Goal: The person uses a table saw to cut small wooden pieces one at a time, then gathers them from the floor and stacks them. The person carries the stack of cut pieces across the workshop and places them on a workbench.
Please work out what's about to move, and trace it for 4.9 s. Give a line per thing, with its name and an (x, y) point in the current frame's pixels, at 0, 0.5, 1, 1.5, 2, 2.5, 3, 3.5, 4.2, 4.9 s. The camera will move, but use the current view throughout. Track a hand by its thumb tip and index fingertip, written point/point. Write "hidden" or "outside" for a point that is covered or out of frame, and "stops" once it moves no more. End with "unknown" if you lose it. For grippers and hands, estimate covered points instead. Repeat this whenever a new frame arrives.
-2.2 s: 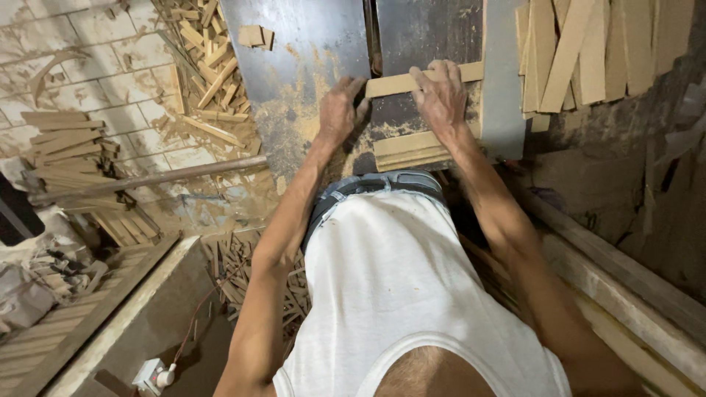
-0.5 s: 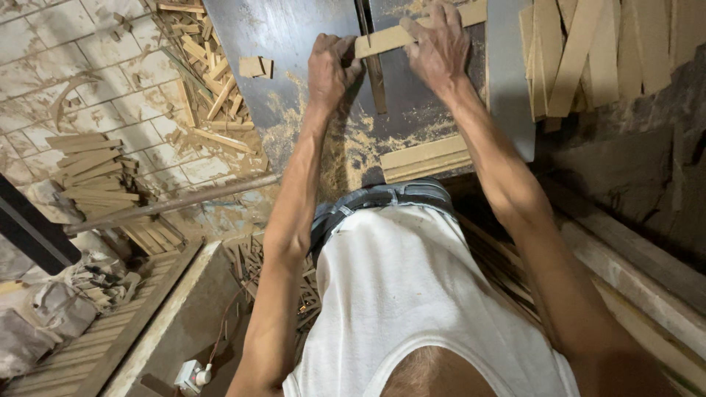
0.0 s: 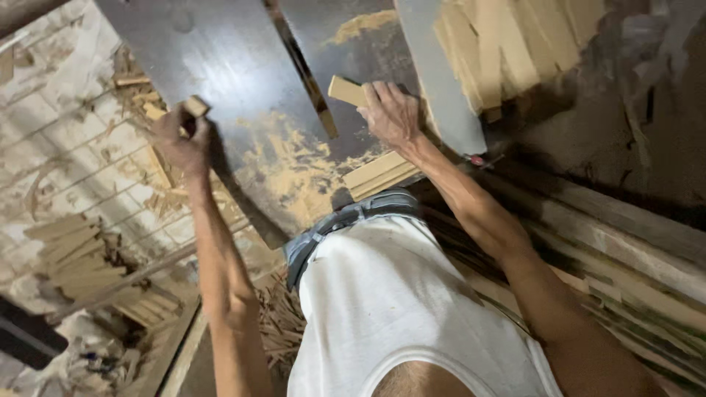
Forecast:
short wooden strip bundle: (382, 171) (382, 171) (393, 161) (387, 165) (367, 103) (364, 99) (360, 91) (353, 78) (358, 74) (466, 60)
left hand: (200, 114)/(187, 105) (338, 173)/(334, 155) (360, 185)/(349, 165) (343, 169)/(344, 163) (328, 118)/(326, 111) (322, 122)/(313, 102) (319, 114)/(308, 93) (310, 95)/(302, 80) (258, 81)/(250, 71) (312, 174)/(308, 159)
right hand: (362, 108)/(369, 87) (513, 46)/(521, 29) (426, 142)/(425, 123) (416, 148)/(413, 140) (372, 114)/(360, 94) (367, 101)/(351, 88) (356, 99)/(350, 83) (348, 85)/(341, 67) (340, 70)/(336, 59) (466, 65)/(484, 45)

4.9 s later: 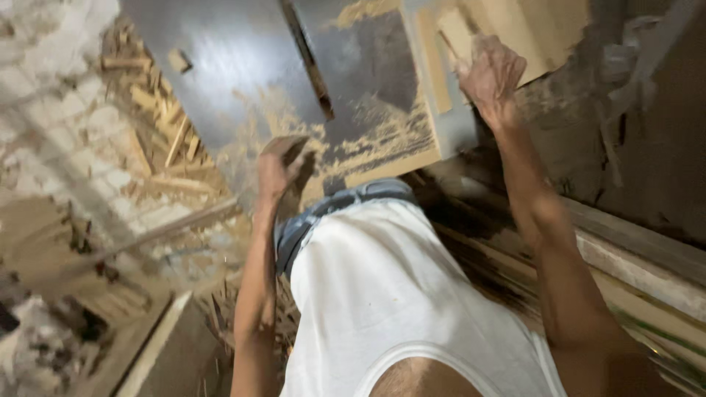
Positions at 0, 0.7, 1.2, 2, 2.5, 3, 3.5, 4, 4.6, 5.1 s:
short wooden strip bundle: (466, 50) (465, 68) (465, 68) (465, 68) (465, 68) (465, 68) (465, 68) hidden hidden hidden
short flat wooden strip: (392, 169) (379, 159) (357, 89) (357, 72) (354, 61) (346, 45) (371, 103) (458, 50) (453, 72) (453, 72)
left hand: (304, 155)/(301, 139) (314, 161)/(312, 150) (288, 131)/(285, 119) (317, 95)/(302, 76) (310, 79)/(299, 61) (298, 62)/(290, 48) (162, 51)/(145, 46) (226, 153)/(207, 141) (290, 184)/(292, 174) (297, 196)/(303, 188)
right hand: (463, 58)/(482, 39) (402, 142)/(397, 142) (366, 99)/(359, 73) (343, 89)/(343, 64) (337, 79)/(338, 51) (332, 62)/(331, 33) (374, 103)/(366, 90) (464, 63)/(469, 53) (354, 207)/(352, 193) (369, 273)/(374, 262)

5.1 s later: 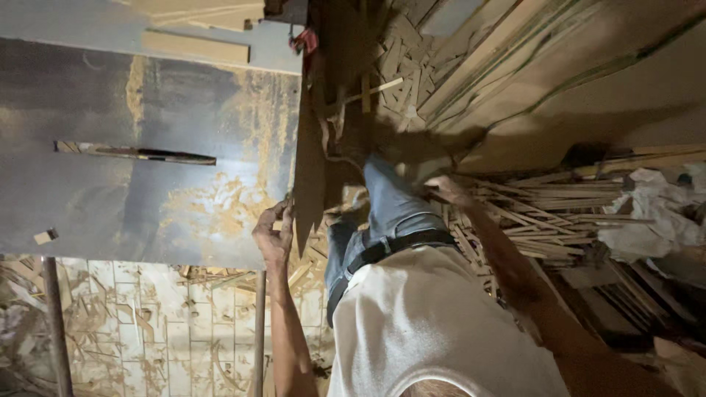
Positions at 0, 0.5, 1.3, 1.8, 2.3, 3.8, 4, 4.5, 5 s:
left hand: (287, 211)/(284, 202) (358, 84)/(354, 77) outside outside outside outside outside outside outside
right hand: (418, 185)/(413, 174) (439, 97)/(435, 90) outside outside outside outside outside outside outside

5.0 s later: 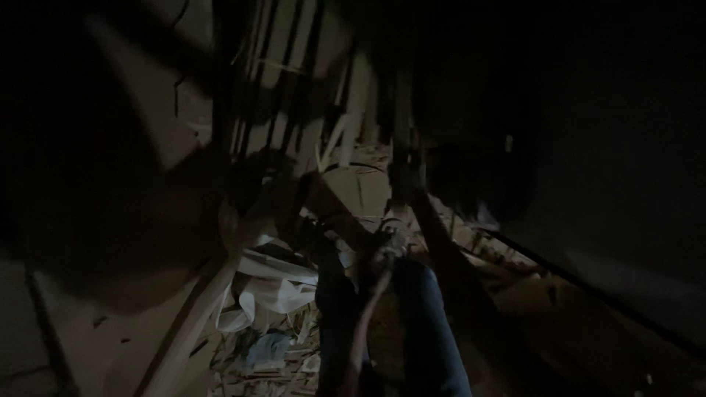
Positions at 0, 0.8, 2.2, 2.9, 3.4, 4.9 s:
long wooden strip bundle: (403, 138) outside outside outside outside outside
left hand: (403, 254)/(398, 233) outside outside outside outside outside
right hand: (368, 164)/(382, 137) outside outside outside outside outside

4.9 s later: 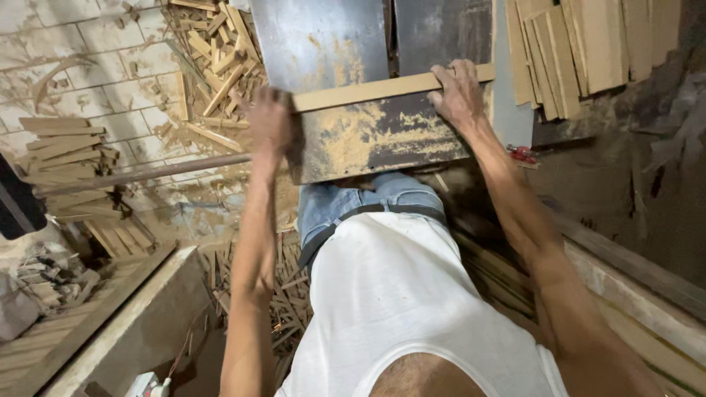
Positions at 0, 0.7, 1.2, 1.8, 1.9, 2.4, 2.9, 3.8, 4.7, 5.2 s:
long wooden strip bundle: (375, 90) (369, 72) (368, 66) (368, 58) (368, 57) (368, 39) (304, 101) (374, 99) (412, 83) (413, 81)
short wooden strip bundle: hidden hidden hidden hidden hidden hidden (429, 100) (565, 63) stops
left hand: (290, 107)/(290, 95) (338, 90)/(332, 65) (339, 72)/(333, 49) (346, 62)/(345, 38) (341, 59)/(344, 34) (341, 38)/(342, 13) (330, 104)/(330, 78) (388, 103)/(379, 73) (357, 95)/(358, 77) (361, 90)/(360, 69)
right hand: (434, 97)/(436, 72) (415, 76)/(418, 53) (416, 71)/(419, 47) (423, 59)/(419, 39) (419, 59)/(420, 39) (420, 41)/(416, 19) (423, 101)/(416, 87) (412, 91)/(405, 81) (408, 95)/(408, 73) (410, 92)/(414, 74)

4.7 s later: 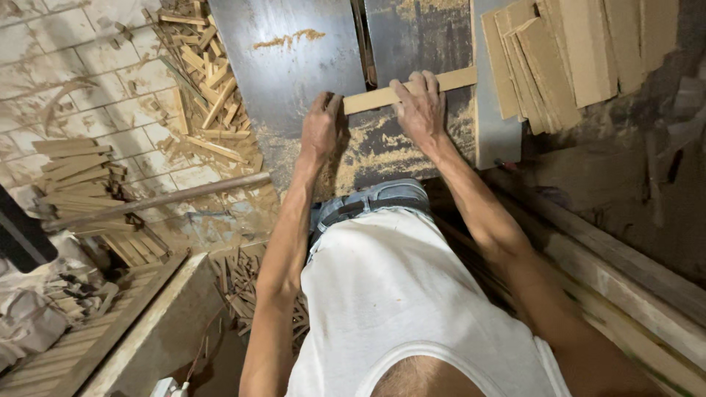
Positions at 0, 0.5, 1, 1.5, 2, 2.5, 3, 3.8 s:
long wooden strip bundle: (397, 94) (397, 92) (397, 72) (393, 63) (392, 55) (390, 46) (420, 67) (567, 32)
left hand: (341, 110)/(341, 93) (345, 105)/(342, 85) (340, 91)/(337, 69) (333, 80)/(333, 58) (330, 78)/(328, 52) (331, 65)/(326, 37) (303, 77)/(302, 64) (237, 176)/(228, 170)
right hand: (395, 104)/(393, 83) (397, 102)/(398, 84) (397, 78)/(397, 61) (395, 67)/(396, 53) (393, 65)/(393, 45) (393, 53)/(391, 38) (400, 64)/(391, 55) (544, 50)/(574, 15)

